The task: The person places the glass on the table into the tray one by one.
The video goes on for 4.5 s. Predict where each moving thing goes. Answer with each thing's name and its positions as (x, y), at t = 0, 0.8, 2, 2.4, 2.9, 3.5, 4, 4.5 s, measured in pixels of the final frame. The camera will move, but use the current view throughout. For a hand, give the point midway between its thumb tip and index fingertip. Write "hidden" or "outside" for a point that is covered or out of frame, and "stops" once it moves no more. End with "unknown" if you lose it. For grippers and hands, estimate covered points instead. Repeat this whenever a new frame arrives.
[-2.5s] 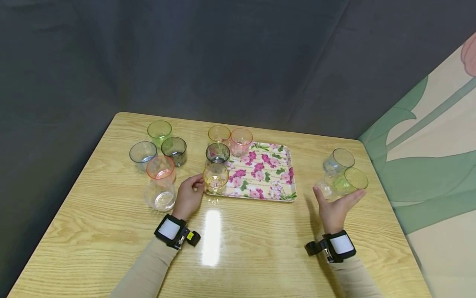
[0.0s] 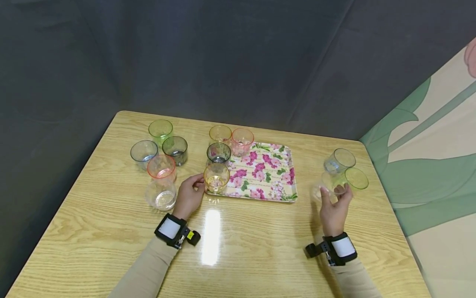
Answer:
clear glass: (327, 187) (300, 172) (259, 164) (252, 162) (247, 160) (242, 158) stops
right hand: (341, 185) (312, 171) (268, 163) (259, 162) (254, 160) (250, 159) (250, 158) (259, 157)

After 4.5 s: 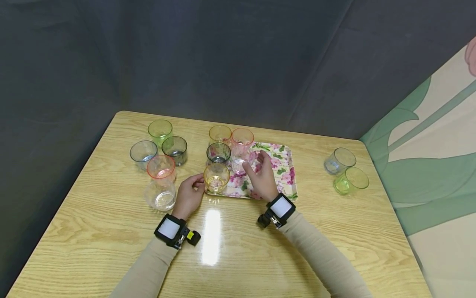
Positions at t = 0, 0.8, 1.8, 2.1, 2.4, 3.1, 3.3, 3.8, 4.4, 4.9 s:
light green glass: (352, 180) (352, 180) (352, 180) (352, 180) (352, 180) (350, 181) (350, 181) (349, 182) (339, 179) (311, 177)
right hand: (259, 157) (329, 149) (397, 175) (380, 179) (372, 181) (364, 178) (359, 179) (358, 180) (344, 178) (315, 177)

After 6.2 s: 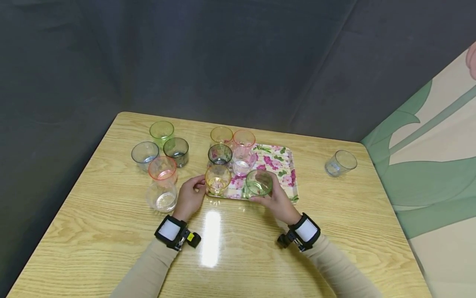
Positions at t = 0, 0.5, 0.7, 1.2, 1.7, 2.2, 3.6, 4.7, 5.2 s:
light green glass: (258, 185) (252, 184) (249, 183) (247, 182) (243, 183) stops
left hand: (211, 180) (211, 181) (211, 180) (211, 180) (211, 181) (211, 181) (212, 181) (208, 182) (210, 193)
right hand: (262, 184) (256, 183) (254, 183) (252, 182) (249, 183) (248, 184) (304, 202) stops

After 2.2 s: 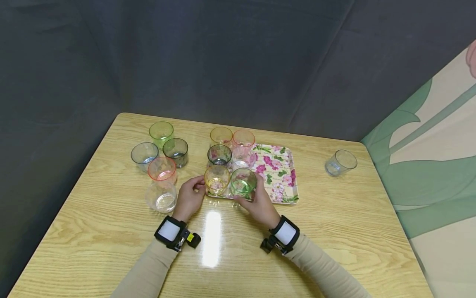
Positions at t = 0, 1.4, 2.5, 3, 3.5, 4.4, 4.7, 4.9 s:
left hand: (211, 182) (211, 181) (208, 182) (209, 194) (205, 201) (149, 188) (157, 192) (161, 194)
right hand: (248, 184) (304, 202) stops

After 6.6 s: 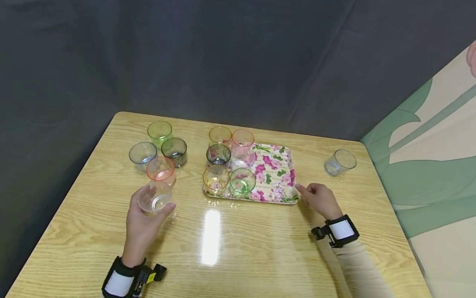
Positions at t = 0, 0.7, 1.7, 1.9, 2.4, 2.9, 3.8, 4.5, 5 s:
clear glass: (155, 199) (184, 199) (237, 221) (238, 219) (237, 218) (274, 196) (278, 151) (264, 147) (264, 145)
left hand: (167, 195) (192, 200) (236, 222) (231, 218) (222, 209) (200, 188) (212, 197) stops
right hand: (307, 193) (296, 171) (255, 191) (251, 200) (245, 212) (280, 190) (284, 146) (270, 143) (270, 142)

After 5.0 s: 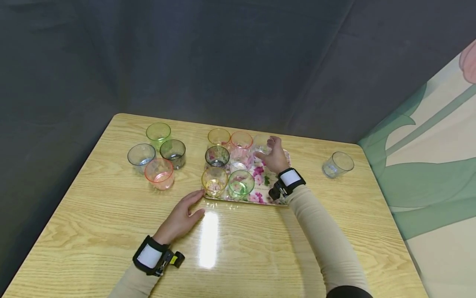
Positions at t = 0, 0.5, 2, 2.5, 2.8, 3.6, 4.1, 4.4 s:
left hand: (209, 200) (209, 201) (208, 198) (183, 184) (152, 173) (159, 172) (163, 173) (169, 176)
right hand: (268, 144) (280, 147) (301, 206) stops

